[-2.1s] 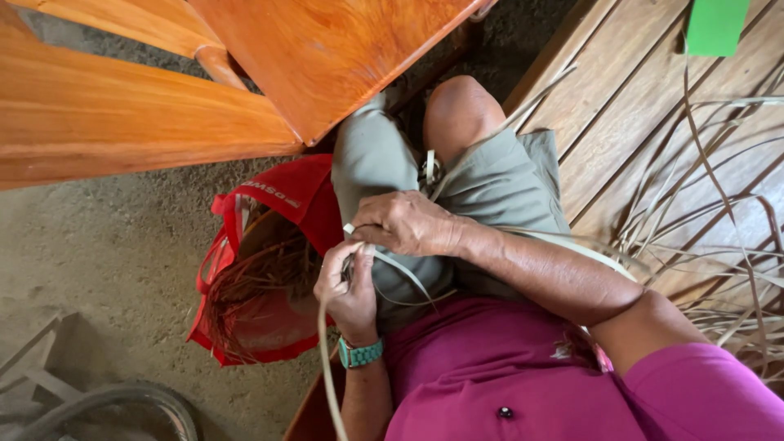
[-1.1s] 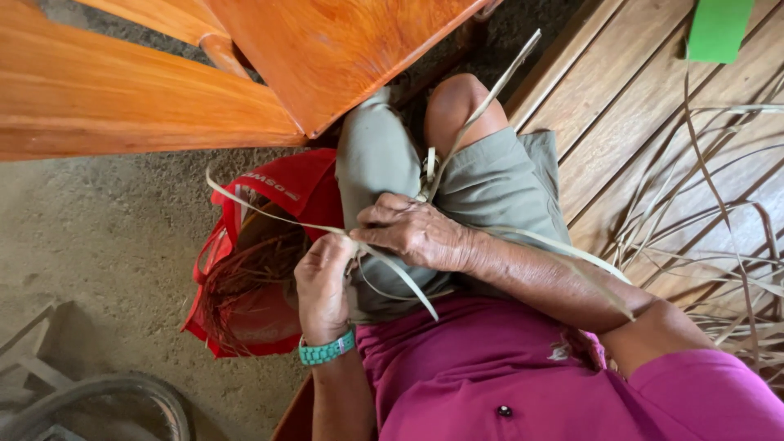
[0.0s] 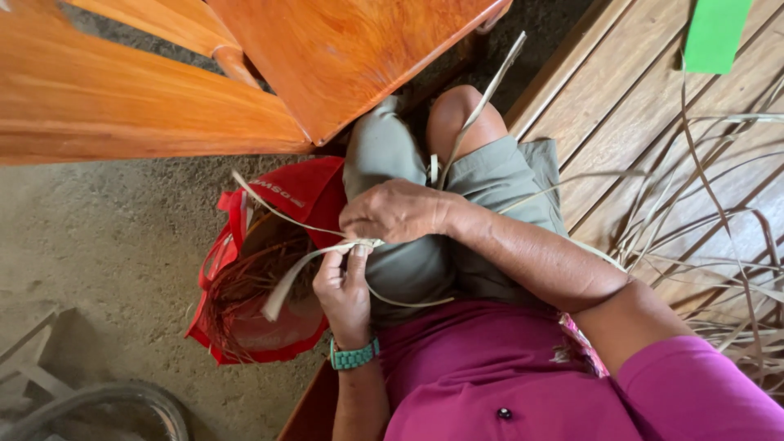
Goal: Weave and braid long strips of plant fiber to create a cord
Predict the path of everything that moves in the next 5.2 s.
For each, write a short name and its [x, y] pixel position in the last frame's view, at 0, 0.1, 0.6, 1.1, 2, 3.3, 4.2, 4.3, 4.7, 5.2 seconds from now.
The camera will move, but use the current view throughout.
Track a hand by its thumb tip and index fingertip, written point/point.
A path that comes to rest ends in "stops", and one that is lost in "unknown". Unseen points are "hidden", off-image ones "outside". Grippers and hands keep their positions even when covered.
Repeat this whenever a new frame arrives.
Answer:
braided plant fiber cord: [368, 243] [368, 244] [375, 241] [360, 242] [372, 216] [392, 197] stops
left hand: [364, 244]/[365, 242] [361, 248]/[357, 245] [367, 244]/[366, 241] [362, 244]/[359, 238] [343, 212]/[348, 206] [366, 205]/[355, 192] [348, 213]/[368, 204] [361, 208]/[367, 202] [378, 208]/[364, 204] [372, 196]/[361, 194]
right hand: [351, 236]/[351, 239] [356, 239]/[351, 242] [348, 238]/[338, 242] [361, 245]/[351, 240] [364, 212]/[364, 210] [371, 182]/[372, 181] [369, 177]/[369, 173] [369, 177]/[369, 173] [365, 180]/[366, 176] [362, 181]/[362, 179]

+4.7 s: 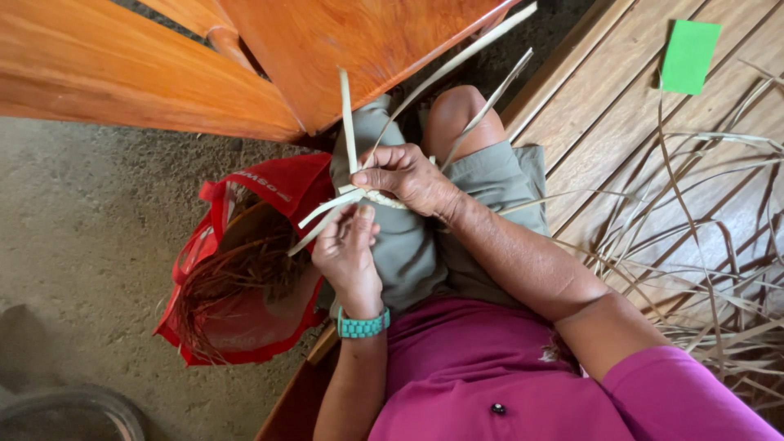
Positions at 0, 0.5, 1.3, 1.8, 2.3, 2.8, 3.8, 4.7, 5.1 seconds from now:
braided plant fiber cord: [382, 198] [379, 199] [366, 200] [366, 203] [366, 201] [361, 200] [364, 197] [379, 199] [382, 201]
left hand: [368, 209]/[354, 205] [363, 197]/[351, 195] [350, 205]/[345, 200] [357, 197]/[347, 194] [354, 201]/[345, 198] [344, 200]/[342, 194] [352, 198]/[354, 192] [346, 196]/[342, 187] [350, 199]/[347, 190]
right hand: [357, 180]/[358, 176] [355, 180]/[355, 179] [356, 182]/[357, 182] [349, 191]/[348, 190] [351, 188]/[350, 190] [351, 184]/[350, 188] [353, 185]/[353, 192] [370, 164]/[369, 180] [372, 180]/[372, 191]

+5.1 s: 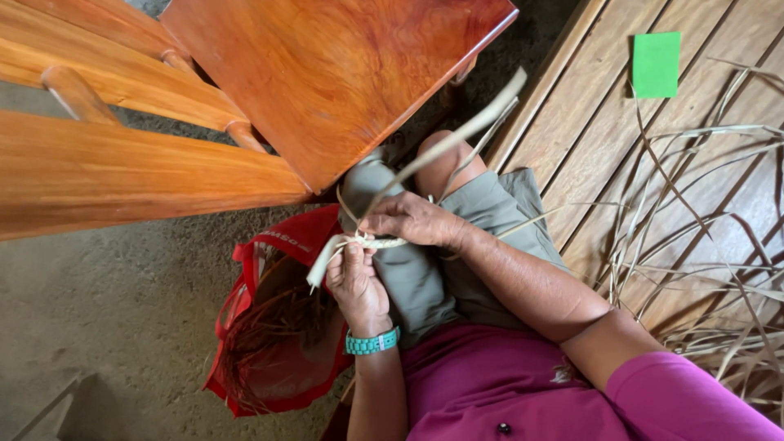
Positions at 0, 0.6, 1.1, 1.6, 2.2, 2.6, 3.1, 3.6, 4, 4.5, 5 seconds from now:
braided plant fiber cord: [380, 243] [382, 241] [382, 245] [386, 248] [362, 247] [359, 257] [363, 250] [364, 251] [388, 257] [397, 260] [396, 259]
left hand: [352, 243]/[349, 236] [347, 240]/[345, 230] [344, 241]/[345, 234] [356, 243]/[358, 231] [344, 251]/[339, 245] [336, 261]/[330, 256] [334, 254]/[334, 246] [337, 248]/[340, 239] [340, 242]/[348, 236] [347, 241]/[357, 240] [346, 242]/[353, 229]
right hand: [365, 227]/[368, 236] [361, 223]/[363, 227] [358, 219]/[354, 217] [355, 228]/[352, 225] [373, 254]/[363, 241] [361, 258]/[362, 253] [358, 256]/[360, 248] [357, 249]/[349, 241] [363, 233]/[360, 236] [354, 222]/[353, 226] [354, 220]/[353, 215]

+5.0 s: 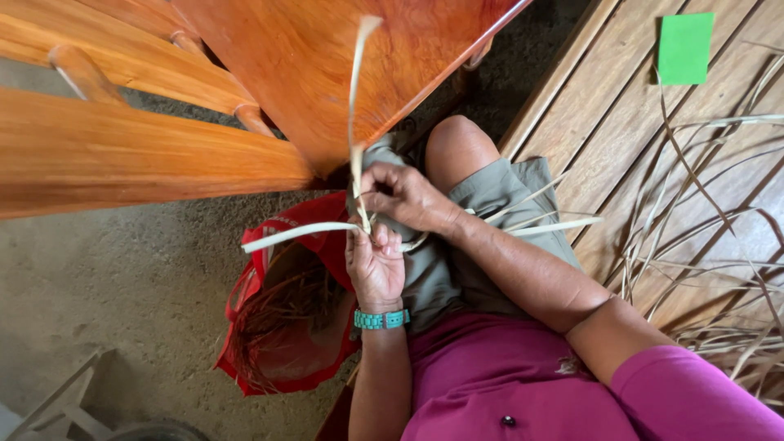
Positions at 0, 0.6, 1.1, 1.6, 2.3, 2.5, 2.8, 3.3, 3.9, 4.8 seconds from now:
right hand: [361, 206]/[360, 200] [359, 210]/[357, 211] [363, 217]/[354, 218] [366, 229]/[356, 224] [366, 228]/[358, 229] [369, 236]/[361, 228] [362, 221]/[377, 221] [371, 222]/[368, 216] [383, 226]/[373, 214] [367, 224]/[367, 223]

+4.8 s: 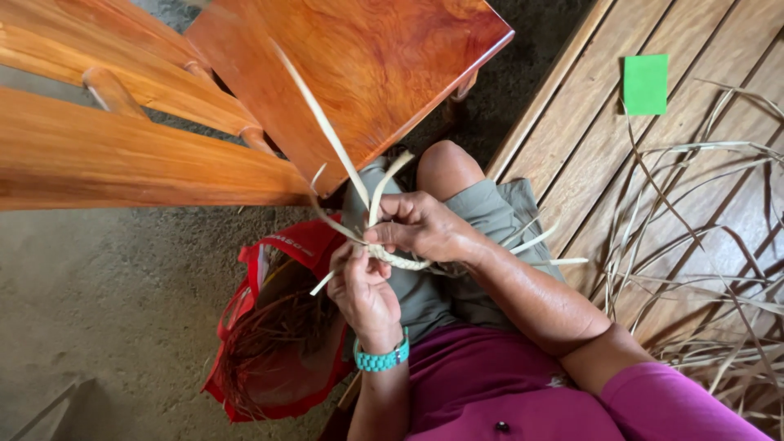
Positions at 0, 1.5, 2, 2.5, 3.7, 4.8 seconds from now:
braided plant fiber cord: [398, 261] [382, 262] [363, 248] [358, 248] [371, 221] [394, 211]
left hand: [358, 250]/[360, 244] [336, 253]/[332, 248] [342, 250]/[341, 249] [344, 243]/[339, 237] [325, 249]/[322, 241] [358, 250]/[347, 240]
right hand: [365, 238]/[364, 238] [369, 253]/[361, 261] [371, 243]/[366, 246] [367, 244]/[361, 243] [378, 209]/[374, 201] [400, 216]/[393, 210]

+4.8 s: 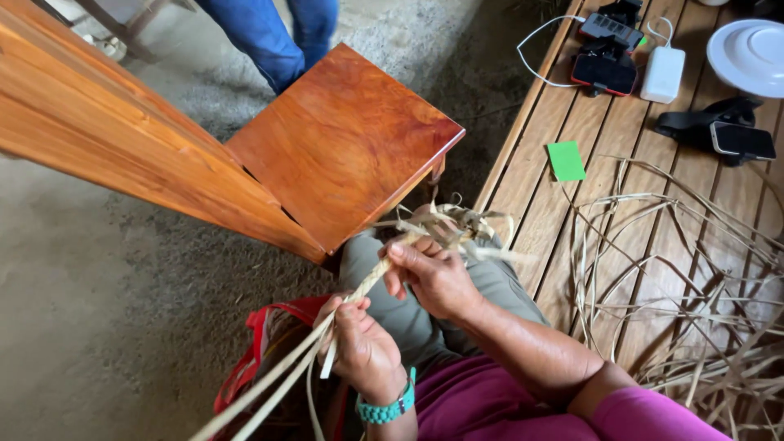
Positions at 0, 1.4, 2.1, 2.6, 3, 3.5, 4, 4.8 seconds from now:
braided plant fiber cord: [382, 267] [475, 241] [387, 297] [402, 297] [418, 287] [429, 257] [432, 240] [451, 238]
left hand: [355, 306]/[345, 299] [402, 289]/[405, 280] [411, 302]/[409, 298] [415, 299]/[416, 293] [419, 297]/[420, 290] [425, 284]/[429, 285] [414, 280]/[420, 277] [416, 279]/[425, 284]
right hand: [387, 266]/[381, 263] [442, 210]/[443, 212] [417, 312]/[424, 317] [431, 306]/[434, 311] [425, 298]/[417, 265] [431, 248]/[427, 234] [540, 121]/[501, 127] [465, 199]/[466, 197]

